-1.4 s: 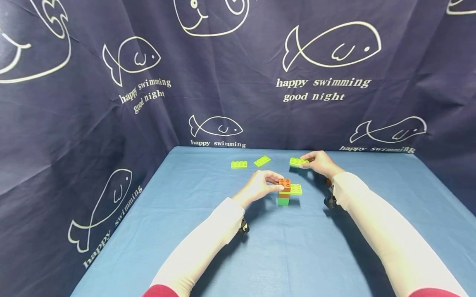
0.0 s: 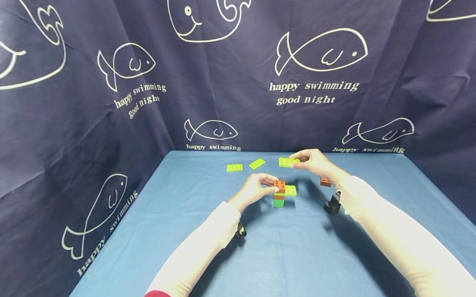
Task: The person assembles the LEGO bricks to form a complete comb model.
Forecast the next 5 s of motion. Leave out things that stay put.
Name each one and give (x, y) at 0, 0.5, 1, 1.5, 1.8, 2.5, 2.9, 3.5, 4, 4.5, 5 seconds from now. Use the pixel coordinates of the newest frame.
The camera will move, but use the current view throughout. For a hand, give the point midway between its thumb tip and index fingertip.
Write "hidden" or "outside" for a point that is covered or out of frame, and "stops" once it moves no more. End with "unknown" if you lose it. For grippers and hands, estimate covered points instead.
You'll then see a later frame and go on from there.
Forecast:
lime green flat LEGO plate: (289, 163) (288, 166) (286, 171) (286, 179) (286, 182) stops
right hand: (295, 162) (294, 166) (293, 172) (293, 180) (292, 183) (291, 184) (291, 184) (291, 184) (291, 184) (292, 184) (305, 175)

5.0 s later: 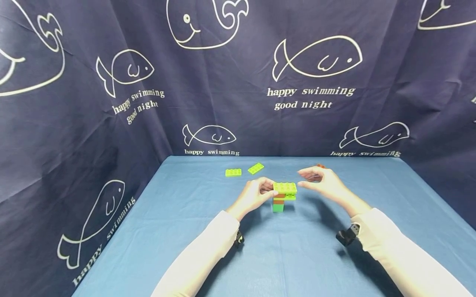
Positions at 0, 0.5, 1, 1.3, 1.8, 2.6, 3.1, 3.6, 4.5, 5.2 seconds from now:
orange square LEGO brick: (326, 183) (326, 183) (326, 183) (324, 184) (325, 183) (324, 184) (324, 184) (322, 181) (309, 170) (294, 168)
right hand: (303, 178) (321, 175) (330, 177) (329, 178) (329, 182) (328, 184) (328, 184) (326, 182) (313, 170) (298, 168)

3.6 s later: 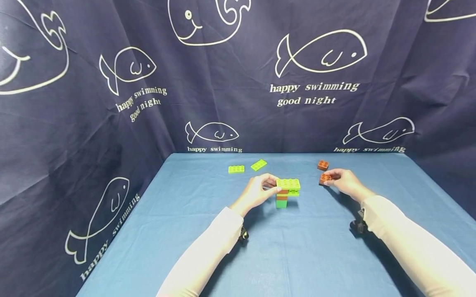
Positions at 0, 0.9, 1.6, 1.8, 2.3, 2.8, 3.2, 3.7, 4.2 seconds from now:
orange square LEGO brick: (326, 177) (313, 166) (298, 165) (291, 168) (287, 173) (283, 178) stops
right hand: (329, 179) (316, 167) (301, 164) (294, 169) (289, 173) (287, 179) stops

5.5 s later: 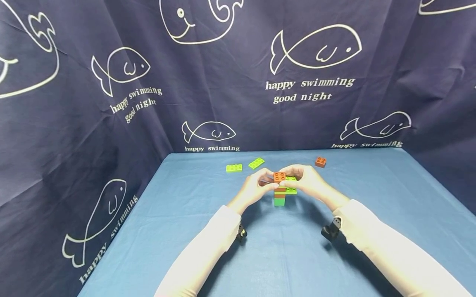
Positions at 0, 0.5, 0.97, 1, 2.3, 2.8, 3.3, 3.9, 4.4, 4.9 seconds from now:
left hand: (282, 182) (282, 182) (282, 182) (282, 182) (253, 168) (244, 163) (239, 163) (237, 167) stops

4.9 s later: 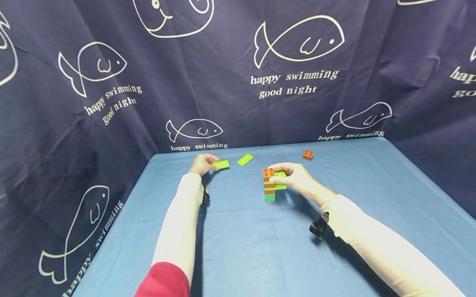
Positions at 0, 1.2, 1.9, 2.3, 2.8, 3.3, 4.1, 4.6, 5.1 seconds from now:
lime green flat LEGO plate: (221, 165) (248, 151) (271, 160) (273, 165) (273, 168) stops
left hand: (223, 165) (250, 151) (274, 161) (276, 166) (276, 169) (276, 169) (271, 170) stops

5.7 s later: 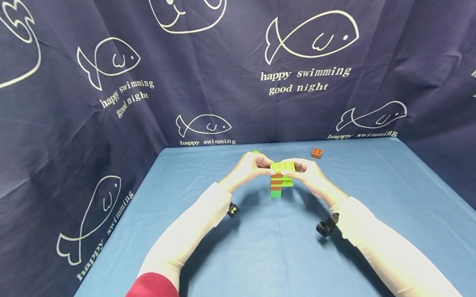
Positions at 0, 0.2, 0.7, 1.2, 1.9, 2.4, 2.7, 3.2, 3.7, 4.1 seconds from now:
right hand: (287, 167) (286, 167) (288, 166) (298, 157) (319, 142) (324, 145) (322, 147) (321, 151) stops

